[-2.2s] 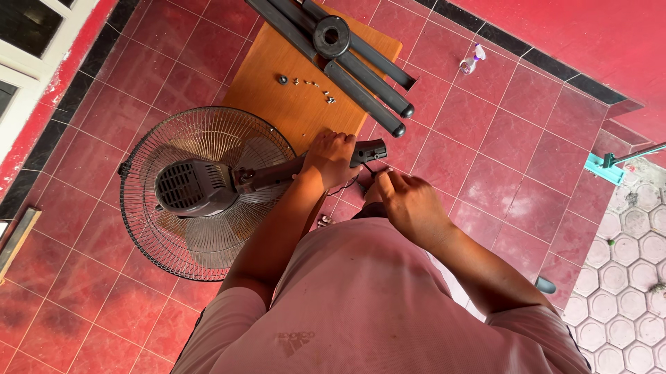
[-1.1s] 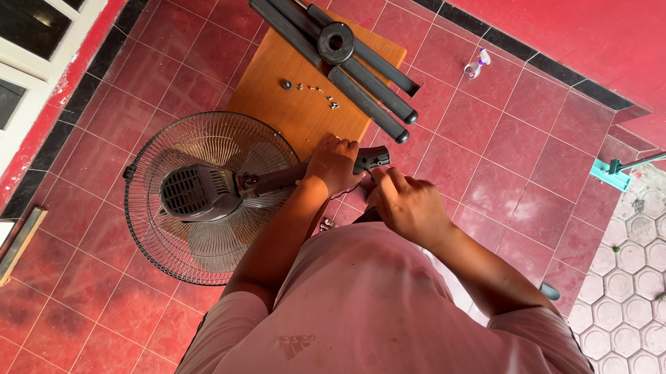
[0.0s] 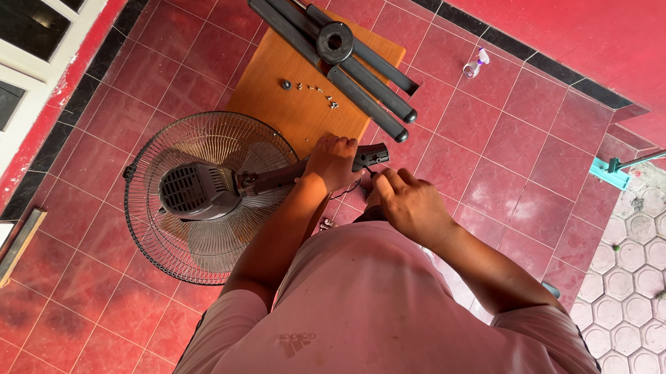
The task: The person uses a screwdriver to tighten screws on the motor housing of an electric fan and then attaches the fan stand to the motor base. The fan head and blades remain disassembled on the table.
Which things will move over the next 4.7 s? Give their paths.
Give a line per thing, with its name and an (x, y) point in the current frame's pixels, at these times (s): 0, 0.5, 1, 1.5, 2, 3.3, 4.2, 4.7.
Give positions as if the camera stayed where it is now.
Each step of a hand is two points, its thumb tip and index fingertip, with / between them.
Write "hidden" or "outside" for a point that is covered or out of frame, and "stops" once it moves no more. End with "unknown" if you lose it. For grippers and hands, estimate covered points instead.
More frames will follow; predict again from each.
left hand: (360, 170)/(350, 150) (361, 170)/(350, 149) (361, 171)/(351, 150) (363, 172)/(350, 150) (368, 172)/(352, 146) (368, 173)/(352, 147) (362, 165)/(361, 162) (362, 164)/(363, 156)
right hand: (386, 197)/(384, 184) (377, 190)/(382, 174) (376, 197)/(380, 181) (378, 201)/(375, 185) (384, 194)/(382, 179) (368, 192)/(387, 185) (370, 193)/(375, 179) (384, 191)/(375, 173)

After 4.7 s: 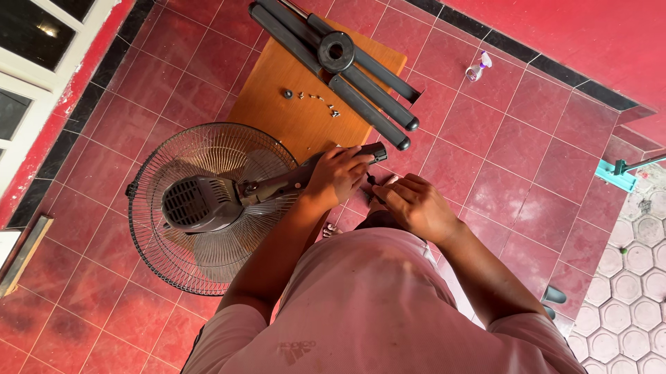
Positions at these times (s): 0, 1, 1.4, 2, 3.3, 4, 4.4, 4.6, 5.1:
left hand: (363, 174)/(365, 167) (361, 176)/(355, 147) (361, 178)/(356, 148) (361, 180)/(357, 153) (361, 179)/(356, 150) (361, 177)/(355, 154) stops
right hand: (386, 204)/(376, 187) (371, 195)/(380, 184) (386, 202)/(384, 185) (377, 196)/(388, 193) (376, 198)/(383, 195) (382, 197)/(385, 192) (376, 194)/(381, 190) (367, 189)/(383, 191) (380, 195)/(387, 193)

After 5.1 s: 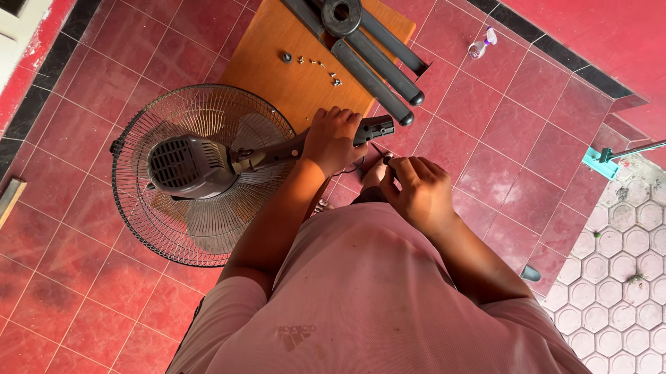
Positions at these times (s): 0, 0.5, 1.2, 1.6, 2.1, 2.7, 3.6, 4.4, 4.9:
right hand: (386, 169)/(394, 167) (378, 170)/(381, 163) (373, 170)/(382, 168) (372, 177)/(381, 175) (370, 166)/(386, 164) (384, 174)/(390, 167) (385, 178)/(385, 160) (372, 167)/(389, 163) (379, 170)/(391, 168)

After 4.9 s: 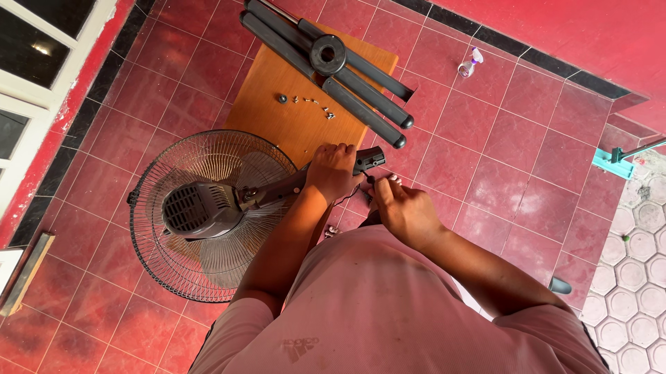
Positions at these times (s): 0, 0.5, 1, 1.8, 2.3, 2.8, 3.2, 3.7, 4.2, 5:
black-handled screwdriver: (371, 181) (376, 181) (377, 185) (374, 193) (427, 176) (363, 160) (308, 161) (299, 166) (305, 167) (429, 145)
small metal screw: (306, 152) (306, 152) (306, 152) (306, 152) (306, 152) hidden hidden hidden hidden (403, 136)
left hand: (361, 174)/(349, 155) (360, 173)/(350, 156) (361, 176)/(349, 157) (364, 183)/(353, 162) (369, 197)/(356, 172) (372, 202)/(362, 177) (369, 200)/(365, 175) (365, 205)/(361, 170) (369, 204)/(363, 170) (330, 191)/(317, 163)
right hand: (372, 195)/(383, 191) (385, 199)/(387, 187) (377, 198)/(389, 198) (372, 201)/(377, 196) (409, 176)/(418, 172) (359, 164)/(357, 160) (308, 163)/(301, 157) (299, 166)/(294, 163) (309, 161)/(304, 158) (408, 141)/(411, 137)

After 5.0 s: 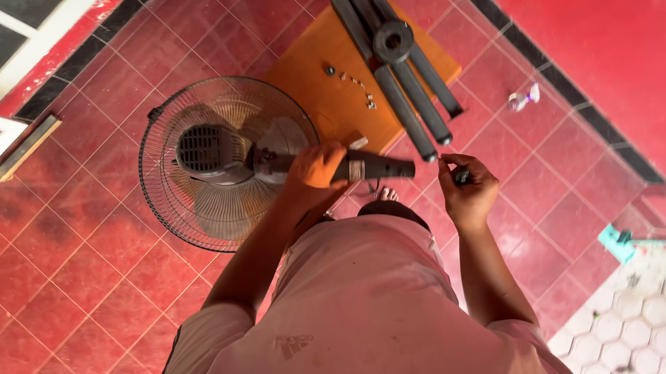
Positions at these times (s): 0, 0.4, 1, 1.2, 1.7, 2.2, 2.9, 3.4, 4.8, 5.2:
black-handled screwdriver: (461, 176) (392, 191) (361, 173) (361, 171) (394, 179) (370, 183) (368, 185) stops
small metal screw: (439, 157) (374, 178) hidden hidden hidden hidden hidden hidden hidden hidden
left hand: (345, 183)/(342, 151) (345, 168)/(340, 138) (341, 162)/(337, 134) (342, 161)/(337, 132) (346, 161)/(337, 132) (345, 159)/(338, 130) (344, 161)/(338, 122) stops
right hand: (441, 163)/(446, 160) (376, 182)/(379, 176) (352, 167)/(353, 160) (353, 165)/(352, 158) (382, 174)/(382, 171) (363, 184)/(370, 175) (361, 184)/(366, 178) (360, 184)/(364, 178) (362, 188)/(367, 176) (368, 194)/(368, 183)

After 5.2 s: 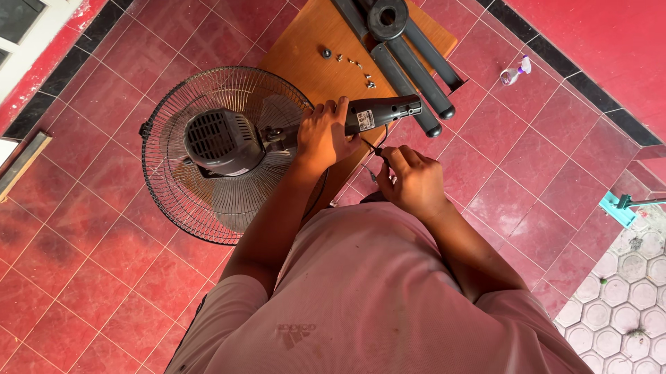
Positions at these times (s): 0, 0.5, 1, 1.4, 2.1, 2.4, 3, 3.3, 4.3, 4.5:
right hand: (385, 164)/(384, 152) (382, 161)/(383, 151) (381, 159)/(384, 150) (374, 167)/(372, 151) (376, 161)/(374, 144) (381, 166)/(379, 149) (368, 160)/(378, 157) (370, 168)/(365, 155) (386, 166)/(387, 154) (381, 165)/(382, 153)

